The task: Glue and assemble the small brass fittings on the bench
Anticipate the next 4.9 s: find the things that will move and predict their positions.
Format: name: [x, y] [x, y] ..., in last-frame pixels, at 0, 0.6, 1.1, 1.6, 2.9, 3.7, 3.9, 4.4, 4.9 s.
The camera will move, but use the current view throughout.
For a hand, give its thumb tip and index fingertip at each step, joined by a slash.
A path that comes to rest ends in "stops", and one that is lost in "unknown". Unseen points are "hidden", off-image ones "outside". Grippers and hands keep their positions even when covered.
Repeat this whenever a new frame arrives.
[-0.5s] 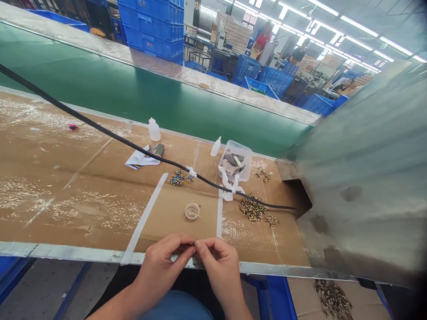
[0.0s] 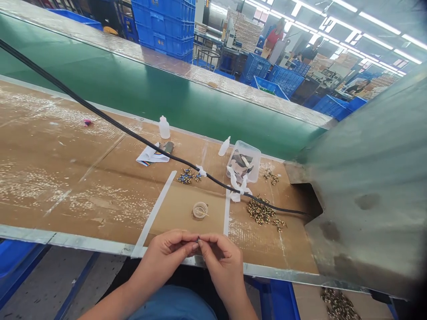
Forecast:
thin wooden glue stick: [203, 212] [203, 212] [203, 212] [208, 214] [193, 227] [204, 214] [205, 214] [198, 223] [197, 225]
small dark blue cap: [198, 239] [192, 235] [189, 221] [188, 221] [189, 225] stops
left hand: [198, 246]/[202, 241] [192, 239]/[191, 236] [188, 225]/[188, 221] [187, 225]/[189, 222] [186, 227]/[189, 224] [186, 227]/[188, 223] stops
right hand: [202, 243]/[198, 242] [208, 233]/[206, 234] [210, 216]/[206, 214] [218, 217]/[214, 220] [203, 233]/[199, 235] [211, 216]/[209, 217] [215, 218]/[212, 219] [211, 225]/[207, 229] [210, 226]/[206, 228]

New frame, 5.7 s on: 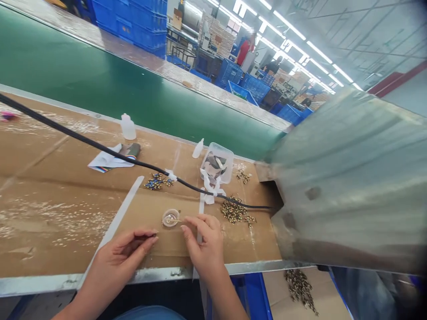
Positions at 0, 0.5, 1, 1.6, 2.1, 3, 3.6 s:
small dark blue cap: [157, 235] [158, 236] [159, 237] [167, 247] [168, 249] [167, 251] [167, 253]
small brass fitting: hidden hidden [221, 214] [215, 225] [172, 247] [171, 249] [170, 251]
left hand: [157, 241]/[156, 235] [161, 243]/[158, 237] [159, 244]/[158, 237] [164, 252]/[167, 249] [165, 253]/[170, 253] [162, 254]/[169, 254] [160, 256]/[167, 257]
right hand: [190, 226]/[188, 220] [228, 221]/[224, 220] [225, 217]/[223, 217] [217, 227]/[214, 228] [177, 246]/[175, 248] [175, 252]/[171, 254] [173, 253]/[169, 256]

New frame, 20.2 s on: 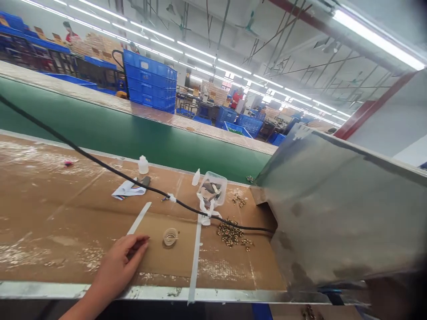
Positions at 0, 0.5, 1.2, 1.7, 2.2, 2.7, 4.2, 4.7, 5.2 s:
small dark blue cap: hidden [146, 244] [157, 263] [157, 253] [155, 250] [156, 247] [157, 247] [150, 243] [154, 248]
left hand: [148, 245]/[148, 240] [142, 251]/[147, 245] [155, 267]/[161, 262] [158, 253]/[160, 250] [156, 252]/[156, 250] [155, 247]/[156, 245] [157, 251]/[159, 249] [152, 242]/[154, 242] [155, 245]/[157, 247]

